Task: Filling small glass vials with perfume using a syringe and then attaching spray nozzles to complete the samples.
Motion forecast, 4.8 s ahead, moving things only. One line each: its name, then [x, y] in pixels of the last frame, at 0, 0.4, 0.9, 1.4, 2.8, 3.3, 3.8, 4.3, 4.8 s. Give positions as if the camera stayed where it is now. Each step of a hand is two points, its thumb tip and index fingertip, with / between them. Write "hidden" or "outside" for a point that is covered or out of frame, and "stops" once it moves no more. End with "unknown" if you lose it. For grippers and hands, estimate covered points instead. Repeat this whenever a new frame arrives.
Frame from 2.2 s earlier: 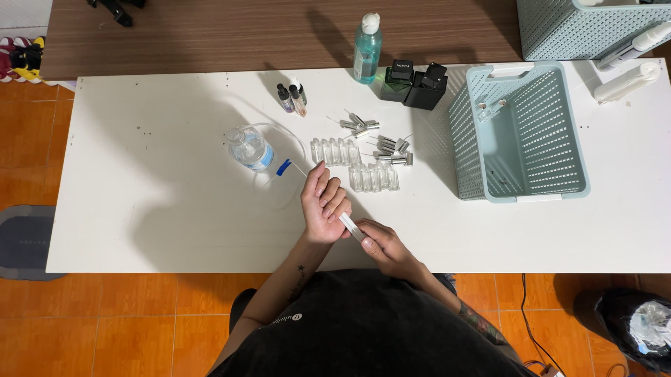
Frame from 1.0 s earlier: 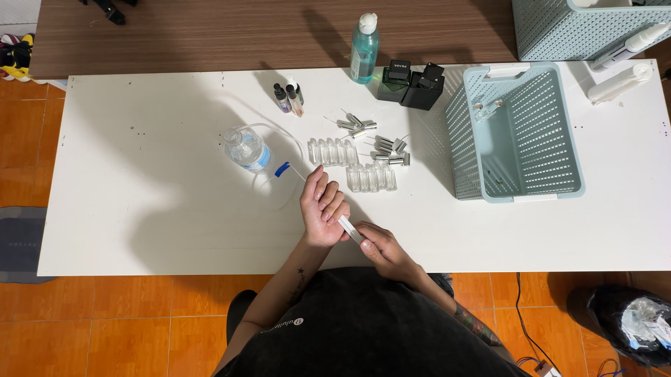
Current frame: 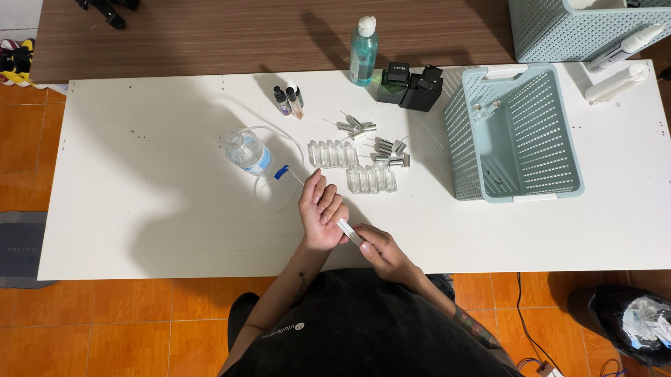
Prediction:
clear plastic syringe: [341, 221] [341, 221] [341, 221] [342, 220] [357, 203] [409, 195] [435, 185] [443, 186] [460, 196]
clear tube with blue clamp: [281, 172] [281, 172] [281, 172] [281, 171] [283, 176] [316, 193] [336, 215] [341, 219] [318, 208]
left hand: [317, 172]/[315, 200] [317, 172]/[315, 200] [317, 172]/[315, 200] [317, 171]/[315, 200] [317, 173]/[332, 179] [384, 216]/[380, 193] [380, 214]/[385, 212] [388, 219]/[389, 225] [394, 225]/[395, 236]
right hand: [363, 238]/[345, 241] [363, 238]/[344, 240] [363, 238]/[345, 240] [364, 238]/[345, 240] [400, 218]/[373, 224] [404, 186]/[394, 179] [433, 180]/[423, 193] [432, 182]/[438, 202] [452, 192]/[455, 209]

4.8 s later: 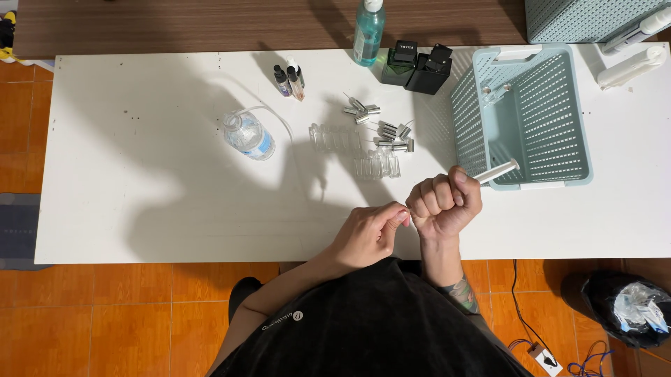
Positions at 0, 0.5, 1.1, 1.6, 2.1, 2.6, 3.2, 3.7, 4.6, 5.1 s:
clear plastic syringe: [470, 183] [402, 188] [391, 197] [394, 202] [394, 202] [393, 202] [395, 199] [394, 198] [445, 182] [439, 180]
clear tube with blue clamp: [323, 195] [332, 190] [366, 200] [367, 205] [369, 203] [371, 203] [358, 198] [371, 199] [299, 168] [342, 211]
left hand: [401, 213]/[402, 224] [373, 211]/[382, 223] [368, 199]/[378, 193] [362, 192]/[368, 192] [369, 193]/[377, 188] [373, 193]/[381, 190] [383, 200]/[390, 200] [383, 202]/[389, 199] [297, 184]/[309, 180] [349, 218]/[360, 218]
right hand: [462, 178]/[464, 196] [385, 197]/[372, 173] [369, 204]/[363, 198] [372, 208]/[365, 198] [374, 206]/[365, 197] [372, 207]/[366, 198] [377, 204]/[375, 205] [382, 206]/[376, 203] [432, 176]/[433, 168] [415, 202]/[434, 168]

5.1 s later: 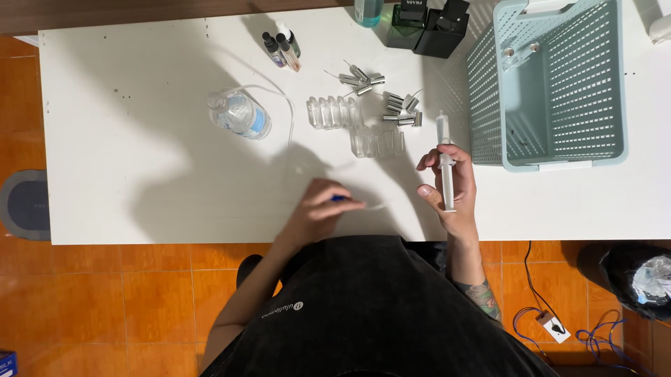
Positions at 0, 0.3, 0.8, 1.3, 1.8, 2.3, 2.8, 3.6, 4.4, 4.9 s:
clear plastic syringe: [446, 162] [447, 162] [444, 162] [432, 164] [428, 164] [424, 166] [420, 166] [420, 172] [422, 171] [433, 177]
clear tube with blue clamp: [338, 198] [328, 194] [315, 194] [297, 185] stops
small clear glass vial: [358, 143] [358, 143] [358, 143] [358, 143] [358, 143] [357, 148] [353, 158] [349, 162] [339, 159] [342, 164]
left hand: [347, 204]/[359, 204] [342, 202]/[350, 198] [315, 196]/[319, 189] [353, 178]/[348, 154] [364, 166]/[361, 141] [360, 162]/[358, 136] [365, 171]/[357, 145] [356, 166]/[355, 150] [343, 168]/[346, 146] [352, 169]/[355, 149]
right hand: [418, 187]/[441, 149] [420, 187]/[442, 149] [418, 187]/[438, 149] [413, 225]/[439, 138] [418, 217]/[424, 153] [415, 221]/[421, 154] [410, 221]/[418, 151] [431, 235]/[421, 149] [459, 223]/[418, 164] [505, 205]/[430, 171]

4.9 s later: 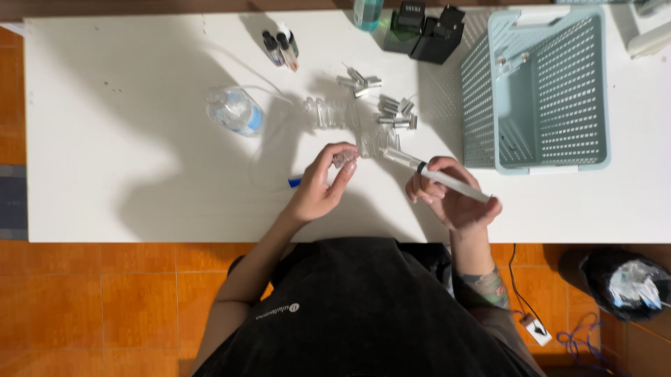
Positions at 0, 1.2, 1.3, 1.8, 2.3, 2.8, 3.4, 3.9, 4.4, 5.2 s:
clear plastic syringe: [432, 175] [423, 178] [424, 178] [418, 177] [423, 175] [423, 173] [420, 170] [416, 171] stops
small clear glass vial: [344, 158] [356, 166] [356, 166] [351, 169] stops
left hand: [352, 165]/[354, 146] [363, 174]/[368, 156] stops
right hand: [502, 202]/[429, 169] [493, 189]/[415, 172] [492, 191]/[414, 173] [486, 189]/[410, 172] [493, 186]/[416, 170] [491, 181]/[417, 166] [486, 178]/[418, 167] [479, 179]/[417, 166] stops

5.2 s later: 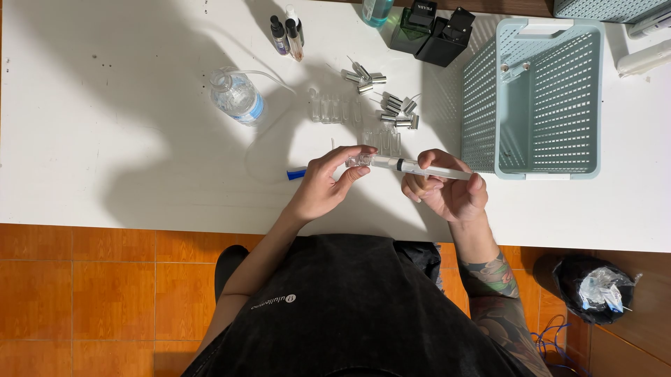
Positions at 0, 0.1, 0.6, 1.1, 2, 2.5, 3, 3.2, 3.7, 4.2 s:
clear plastic syringe: [419, 168] [420, 168] [420, 167] [418, 166] [413, 164] [410, 164] [368, 120] [282, 82] [207, 72] [201, 79]
small clear glass vial: [359, 160] [359, 160] [359, 159] [358, 158] [355, 158] [352, 158] [320, 159] [311, 162] [302, 166] [306, 167]
left hand: [366, 168]/[373, 150] [366, 169]/[373, 151] [367, 168]/[373, 149] [365, 167]/[372, 149] [363, 166]/[370, 148] [360, 166]/[367, 148] [328, 165]/[333, 150] [319, 167]/[325, 155] [312, 170]/[316, 158] [314, 171]/[318, 158]
right hand: [480, 179]/[422, 164] [480, 180]/[423, 164] [482, 177]/[423, 163] [479, 175]/[424, 162] [468, 171]/[421, 161] [463, 172]/[418, 161] [414, 128]/[366, 118] [318, 74]/[284, 78] [205, 59]/[197, 69] [195, 80]/[191, 84]

